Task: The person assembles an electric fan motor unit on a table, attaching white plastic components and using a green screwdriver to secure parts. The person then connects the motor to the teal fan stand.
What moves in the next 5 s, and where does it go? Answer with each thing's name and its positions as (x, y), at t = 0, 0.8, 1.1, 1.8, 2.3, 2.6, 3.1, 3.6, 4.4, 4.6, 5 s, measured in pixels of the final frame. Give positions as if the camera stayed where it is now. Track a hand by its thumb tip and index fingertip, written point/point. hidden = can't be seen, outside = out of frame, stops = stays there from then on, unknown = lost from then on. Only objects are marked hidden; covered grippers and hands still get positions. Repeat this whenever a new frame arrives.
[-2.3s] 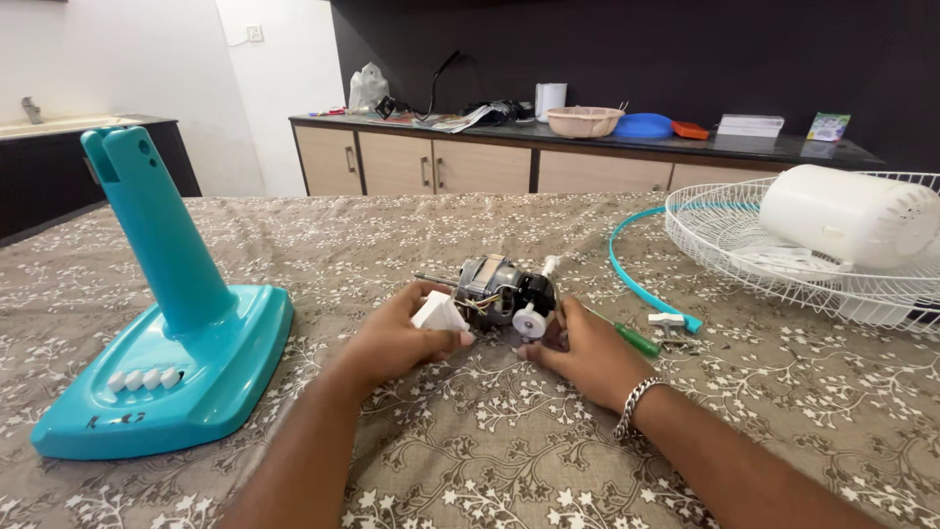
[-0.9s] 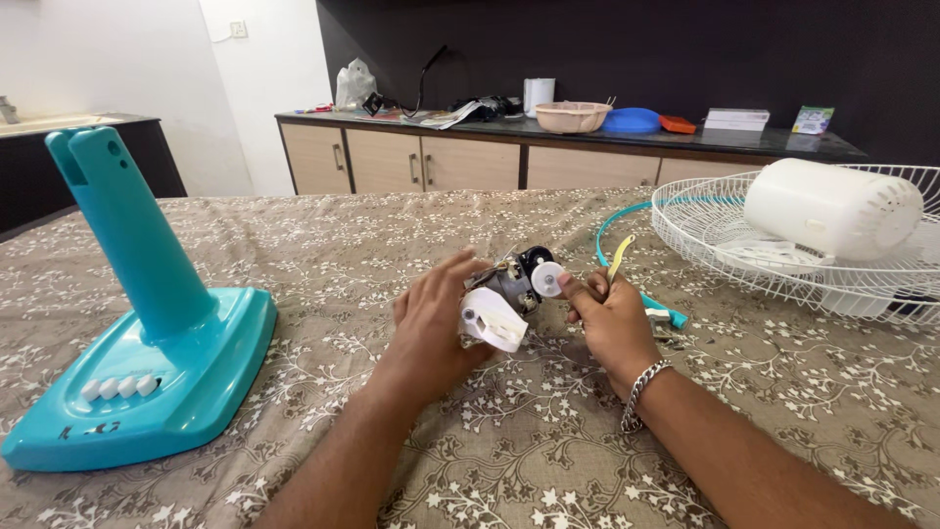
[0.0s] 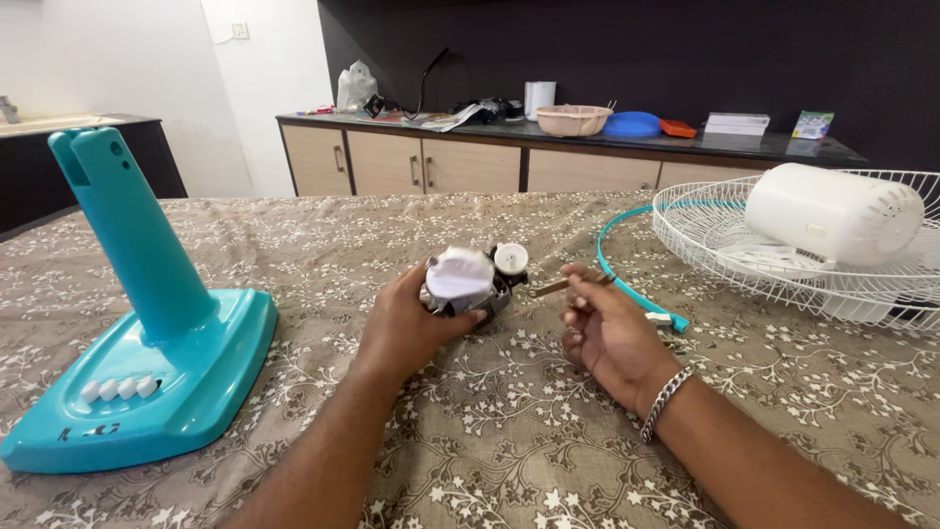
fan motor with white plastic bracket and gear: (473, 287) (484, 289) (486, 291) (494, 290) (491, 290) (488, 292) (491, 291) (483, 286) (482, 286) (482, 290) (486, 293)
flat brass-coloured link arm: (560, 287) (519, 306) (521, 308) (525, 302) (515, 304) (511, 305) (512, 307) (511, 305) (509, 302) (511, 309) (508, 312)
left hand: (483, 321)/(446, 271) (489, 333)/(460, 265) (504, 354)/(459, 260) (507, 346)/(469, 256) (485, 331)/(464, 258) (484, 324)/(444, 293) (494, 325)/(461, 261) (488, 319)/(460, 260) (490, 313)/(464, 248) (482, 334)/(464, 262) (488, 333)/(467, 266)
right hand: (580, 278)/(566, 277) (553, 294)/(550, 284) (544, 304)/(549, 273) (541, 294)/(551, 287) (532, 294)/(542, 277) (530, 296)/(535, 287) (529, 299)/(534, 287) (530, 297)/(531, 283) (528, 297)/(534, 283) (528, 299)/(536, 280) (528, 297)/(531, 286)

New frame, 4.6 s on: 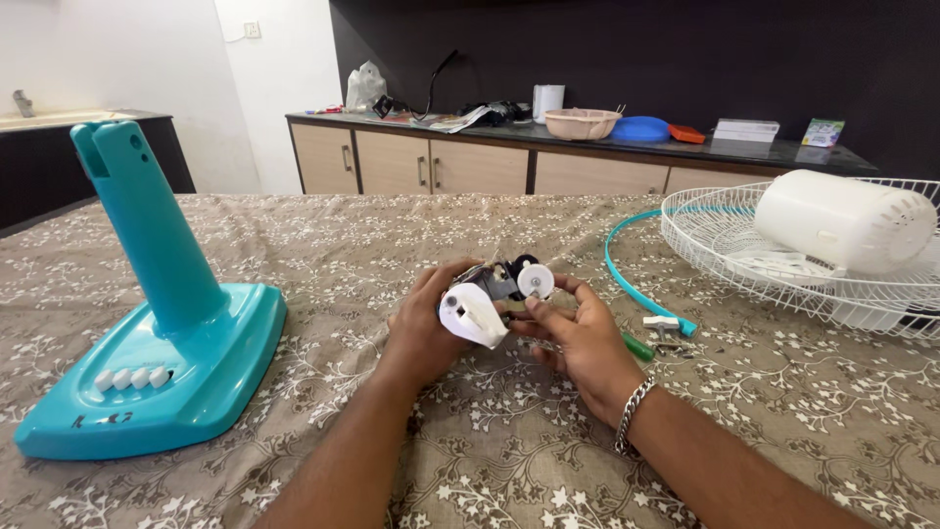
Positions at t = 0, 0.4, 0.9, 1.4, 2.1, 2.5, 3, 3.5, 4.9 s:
left hand: (489, 337)/(473, 266) (496, 336)/(476, 269) (500, 337)/(490, 266) (502, 331)/(497, 277) (499, 338)/(487, 288) (500, 343)/(486, 291) (497, 330)/(486, 283) stops
right hand: (536, 303)/(544, 285) (536, 302)/(538, 291) (535, 303)/(538, 291) (531, 300)/(546, 275) (534, 297)/(545, 276) (534, 294)/(546, 277) (549, 300)/(550, 285) (652, 278)/(648, 282) (712, 355)/(722, 362)

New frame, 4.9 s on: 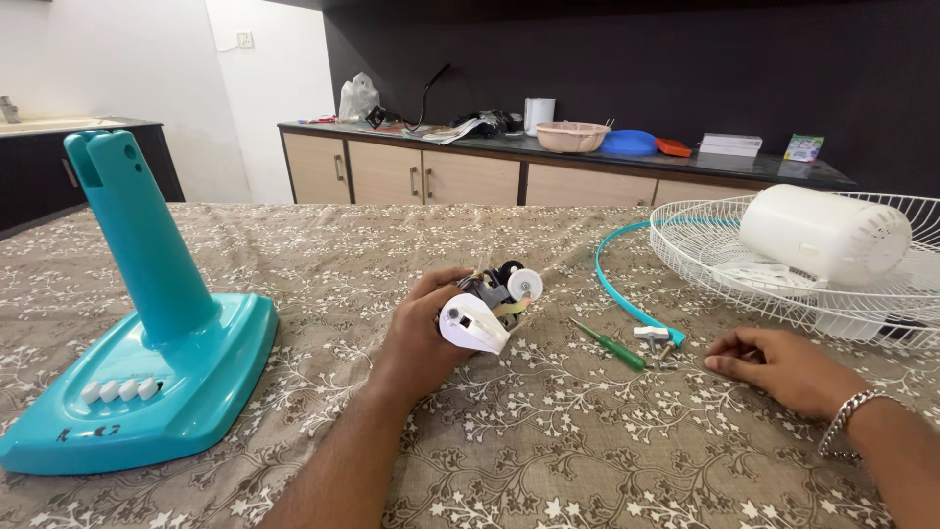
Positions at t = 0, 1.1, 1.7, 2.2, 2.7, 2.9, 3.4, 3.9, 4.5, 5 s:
left hand: (490, 336)/(481, 290) (493, 331)/(483, 289) (493, 331)/(482, 293) (494, 330)/(482, 290) (494, 328)/(482, 289) (491, 330)/(482, 293) (494, 335)/(486, 296) (494, 342)/(488, 298) (497, 335)/(485, 297) (500, 349)/(492, 308)
right hand: (706, 366)/(715, 372) (698, 355)/(714, 353) (710, 359)/(732, 377) (707, 334)/(716, 348) (598, 299)/(592, 301) (555, 286)/(548, 285) (551, 304)/(546, 303) (548, 304)/(542, 303) (538, 303)/(530, 301) (539, 298)/(544, 303)

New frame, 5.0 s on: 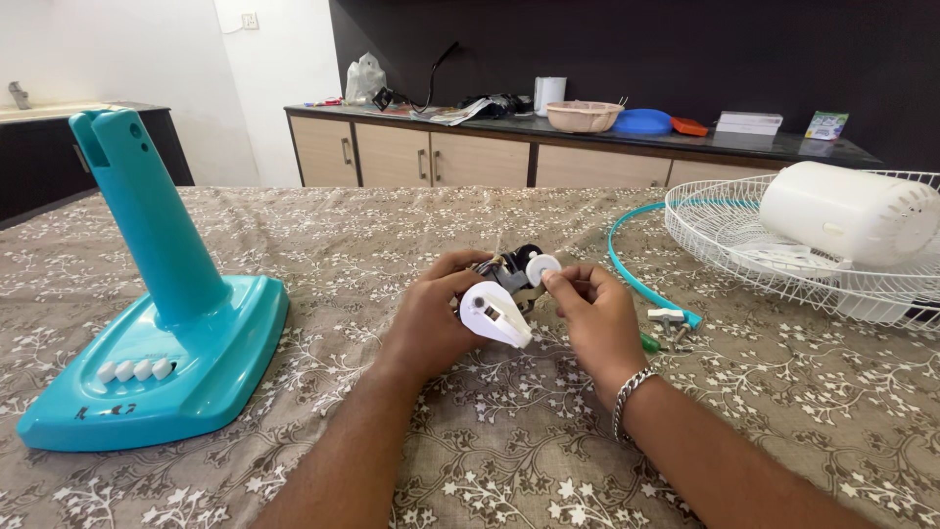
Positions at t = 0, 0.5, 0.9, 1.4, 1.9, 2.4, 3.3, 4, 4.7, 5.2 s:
green screwdriver: (646, 342) (646, 342) (646, 342) (646, 342) (646, 342) (631, 281) (574, 248) (575, 251) (566, 263) hidden
right hand: (550, 277)/(554, 283) (549, 279)/(550, 279) (545, 290)/(552, 267) (545, 286)/(544, 273) (589, 285)/(609, 290) (620, 292)/(627, 294) (579, 261)/(596, 235) (577, 261)/(595, 235) (561, 271)/(558, 229) (563, 263)/(568, 212)

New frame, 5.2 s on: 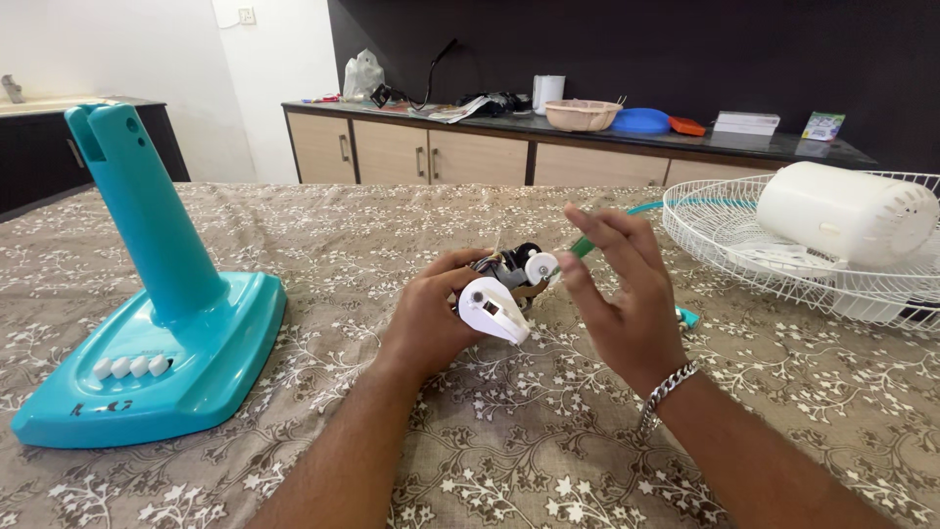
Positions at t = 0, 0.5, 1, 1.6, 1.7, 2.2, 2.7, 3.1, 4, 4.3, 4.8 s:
green screwdriver: (582, 247) (574, 254) (574, 257) (578, 253) (578, 255) (570, 254) (560, 257) (583, 253) (579, 261) (580, 265) (586, 264)
left hand: (515, 320)/(502, 280) (508, 326)/(496, 279) (515, 343)/(508, 288) (506, 330)/(493, 280) (501, 318)/(484, 274) (499, 317)/(484, 275) (508, 332)/(499, 280) (507, 331)/(496, 292) (508, 334)/(498, 291) (509, 334)/(499, 288) (504, 326)/(495, 285)
right hand: (564, 261)/(570, 210) (574, 263)/(563, 222) (567, 262)/(558, 228) (574, 259)/(567, 225) (562, 268)/(562, 231) (555, 268)/(551, 235) (548, 270)/(540, 227) (571, 262)/(577, 232) (569, 270)/(564, 241) (574, 277)/(571, 247) (566, 272)/(575, 232)

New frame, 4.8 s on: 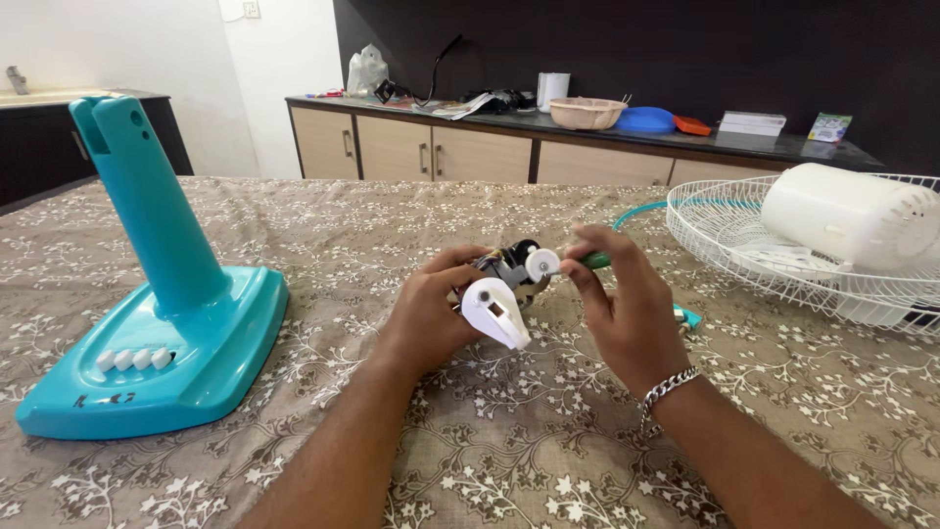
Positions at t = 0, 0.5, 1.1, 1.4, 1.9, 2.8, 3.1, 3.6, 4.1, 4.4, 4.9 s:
fan motor with white plastic bracket and gear: (504, 285) (501, 284) (496, 281) (494, 277) (495, 278) (485, 298) (483, 302) stops
flat brass-coloured link arm: (530, 289) (526, 287) (521, 285) (519, 279) (519, 283) (486, 320) (479, 327) (479, 330) hidden hidden hidden
green screwdriver: (589, 262) (582, 263) (612, 246) (616, 280) (585, 299) stops
left hand: (505, 323)/(497, 282) (504, 323)/(496, 281) (502, 317)/(493, 274) (496, 321)/(485, 271) (491, 329)/(482, 277) (427, 308)/(441, 285) (418, 325)/(422, 303) (427, 275)/(414, 279) (441, 317)/(417, 283) (422, 282)/(419, 294) (424, 285)/(408, 281)
right hand: (568, 270)/(578, 230) (571, 281)/(569, 238) (584, 250)/(612, 239) (595, 290)/(604, 266) (549, 318)/(570, 277) (515, 337)/(539, 297) (508, 345)/(533, 307) (511, 337)/(529, 287) (533, 305)/(568, 267) (522, 326)/(533, 310) (518, 329)/(526, 279)

